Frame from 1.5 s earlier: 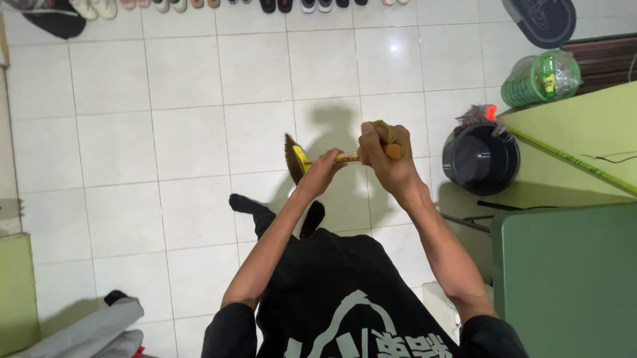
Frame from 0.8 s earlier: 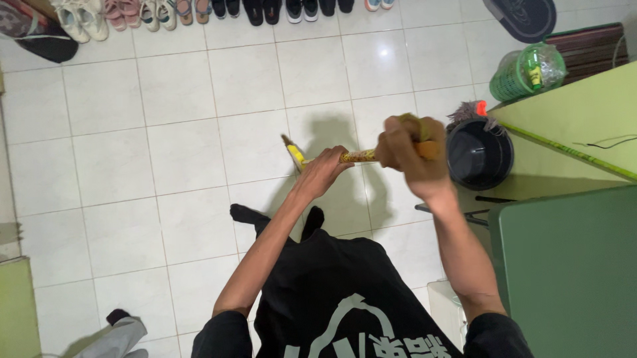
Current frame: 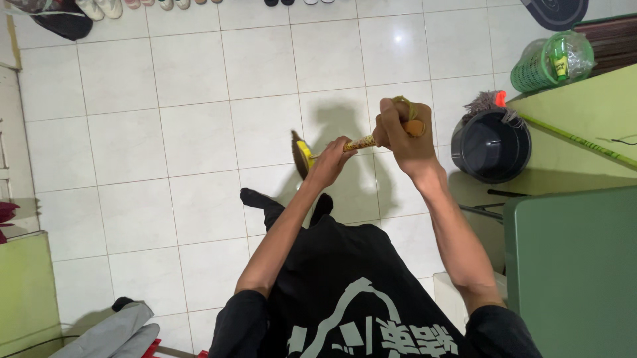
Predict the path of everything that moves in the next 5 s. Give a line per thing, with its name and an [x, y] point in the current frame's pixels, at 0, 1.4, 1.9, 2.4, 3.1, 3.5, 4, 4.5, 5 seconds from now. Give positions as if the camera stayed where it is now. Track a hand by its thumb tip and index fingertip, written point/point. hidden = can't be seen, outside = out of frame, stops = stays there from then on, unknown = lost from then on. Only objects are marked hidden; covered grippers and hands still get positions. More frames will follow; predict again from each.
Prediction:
yellow broom with leopard-print handle: [356, 144] [379, 144] [375, 141] [377, 136] [345, 132] [338, 136] [374, 140] [382, 138] [381, 131]
left hand: [355, 154]/[348, 147] [377, 152]/[372, 141] [371, 145]/[370, 136] [372, 141]/[369, 130] [333, 139]/[335, 130] [332, 145]/[333, 134] [366, 147]/[364, 143] [378, 151]/[374, 141] [376, 139]/[374, 130]
right hand: [382, 101]/[399, 134] [400, 125]/[428, 144] [391, 133]/[417, 152] [408, 128]/[424, 153] [415, 106]/[422, 143] [375, 97]/[389, 131] [437, 91]/[460, 118] [405, 102]/[434, 121] [399, 109]/[427, 123]

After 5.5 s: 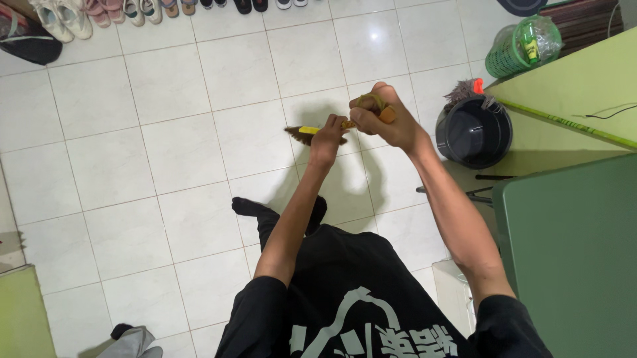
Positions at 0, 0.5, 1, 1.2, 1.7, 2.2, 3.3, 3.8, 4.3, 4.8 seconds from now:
yellow broom with leopard-print handle: [348, 124] [364, 122] [345, 138] [333, 137] [290, 128] [246, 124] [110, 117] [51, 130] outside outside
left hand: [347, 131]/[346, 121] [358, 128]/[355, 118] [340, 148]/[339, 139] [328, 147]/[328, 136] [288, 137]/[288, 129] [250, 128]/[250, 124] [136, 128]/[133, 121] [77, 138]/[81, 134] [34, 151]/[34, 142] [32, 131]/[32, 129]
right hand: [354, 114]/[384, 126] [397, 106]/[420, 129] [394, 90]/[422, 119] [407, 82]/[424, 116] [378, 82]/[377, 116] [316, 86]/[316, 118] [148, 71]/[157, 99] [76, 88]/[88, 117] outside outside

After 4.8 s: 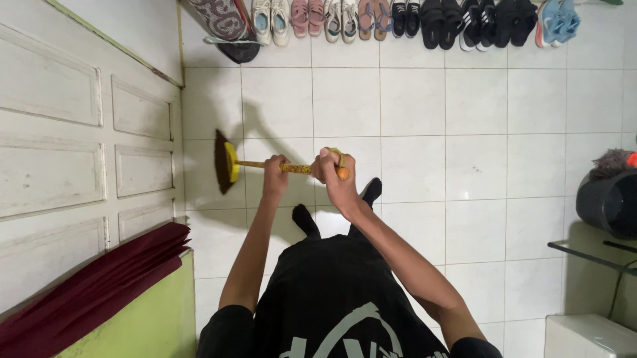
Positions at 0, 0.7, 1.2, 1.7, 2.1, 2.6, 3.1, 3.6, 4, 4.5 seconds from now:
yellow broom with leopard-print handle: [292, 168] [310, 160] [269, 178] [282, 175] [301, 170] [324, 168] [316, 172] [319, 173] [328, 172] [351, 171]
left hand: [285, 164]/[288, 162] [308, 162]/[304, 164] [265, 181]/[261, 182] [281, 175]/[281, 177] [295, 168]/[300, 171] [321, 164]/[325, 166] [307, 179]/[304, 178] [315, 176]/[312, 180] [329, 174]/[322, 175] [343, 170]/[347, 172]
right hand: [324, 148]/[330, 175] [370, 134]/[376, 166] [310, 154]/[315, 178] [311, 154]/[323, 179] [329, 146]/[342, 174] [348, 148]/[359, 177] [385, 136]/[388, 169] [352, 142]/[365, 166] [359, 141]/[374, 169] [383, 147]/[395, 179]

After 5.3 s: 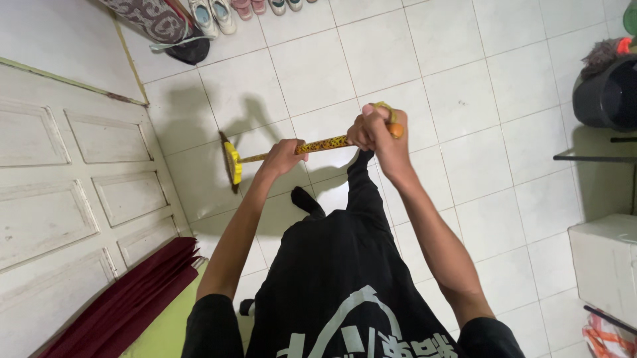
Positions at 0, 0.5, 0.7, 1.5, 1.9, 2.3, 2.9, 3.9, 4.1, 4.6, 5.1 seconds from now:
yellow broom with leopard-print handle: [309, 147] [317, 148] [320, 149] [384, 122] [425, 112] [410, 123] [429, 126] [427, 113] [406, 116] [413, 119] [446, 114]
left hand: [304, 157]/[303, 161] [314, 154]/[316, 155] [317, 150]/[320, 152] [365, 132]/[370, 127] [406, 124]/[401, 121] [391, 131]/[388, 124] [411, 133]/[406, 128] [402, 122]/[399, 116] [387, 124]/[385, 117] [391, 129]/[386, 124] [420, 123]/[419, 116]
right hand: [368, 105]/[378, 137] [362, 114]/[373, 143] [363, 114]/[374, 144] [435, 82]/[450, 109] [512, 58]/[519, 93] [503, 55]/[510, 89] [492, 70]/[513, 95] [534, 46]/[540, 84] [498, 64]/[502, 98] [486, 70]/[498, 100] [530, 60]/[542, 92]

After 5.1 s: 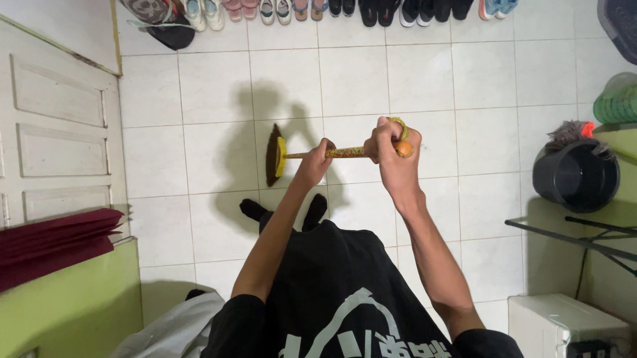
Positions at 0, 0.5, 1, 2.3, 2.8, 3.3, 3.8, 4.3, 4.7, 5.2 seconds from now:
yellow broom with leopard-print handle: [334, 153] [370, 157] [327, 149] [394, 160] [426, 160] [416, 156] [384, 162] [390, 163] [410, 155] [405, 144]
left hand: [331, 156]/[331, 149] [358, 160]/[357, 153] [318, 154]/[317, 146] [377, 164]/[378, 154] [405, 162]/[406, 155] [397, 161]/[392, 157] [366, 164]/[366, 161] [373, 162]/[373, 164] [391, 157]/[392, 155] [405, 154]/[410, 149]
right hand: [381, 119]/[388, 151] [432, 120]/[431, 157] [400, 120]/[395, 153] [459, 140]/[466, 167] [502, 134]/[508, 165] [536, 114]/[531, 156] [453, 131]/[462, 159] [442, 135]/[454, 159] [464, 129]/[474, 158] [469, 135]/[478, 164]

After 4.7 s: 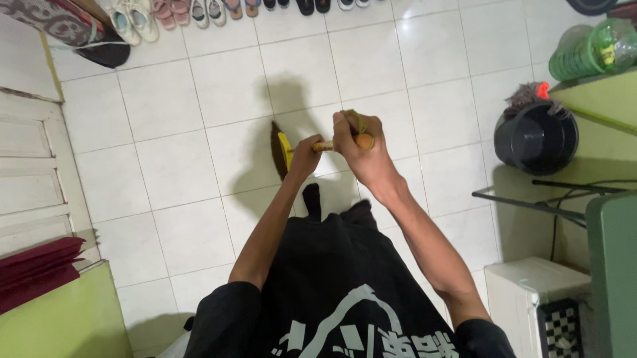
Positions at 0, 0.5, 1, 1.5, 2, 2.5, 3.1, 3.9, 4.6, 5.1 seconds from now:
yellow broom with leopard-print handle: [321, 146] [315, 135] [337, 140] [314, 145] [316, 145] [319, 140] [365, 139] [403, 138] [394, 146] [391, 149]
left hand: [321, 149]/[322, 147] [336, 144]/[341, 139] [340, 148]/[336, 140] [308, 149]/[309, 152] [311, 147]/[311, 149] [314, 141]/[316, 142] [356, 134]/[358, 134] [387, 140]/[391, 137] [373, 147]/[375, 142] [374, 153]/[377, 155]
right hand: [336, 115]/[352, 145] [336, 122]/[350, 151] [400, 102]/[408, 137] [375, 115]/[377, 141] [353, 115]/[360, 139] [347, 107]/[357, 134] [407, 102]/[418, 129] [444, 109]/[460, 133] [447, 124]/[460, 149] [444, 110]/[456, 139]

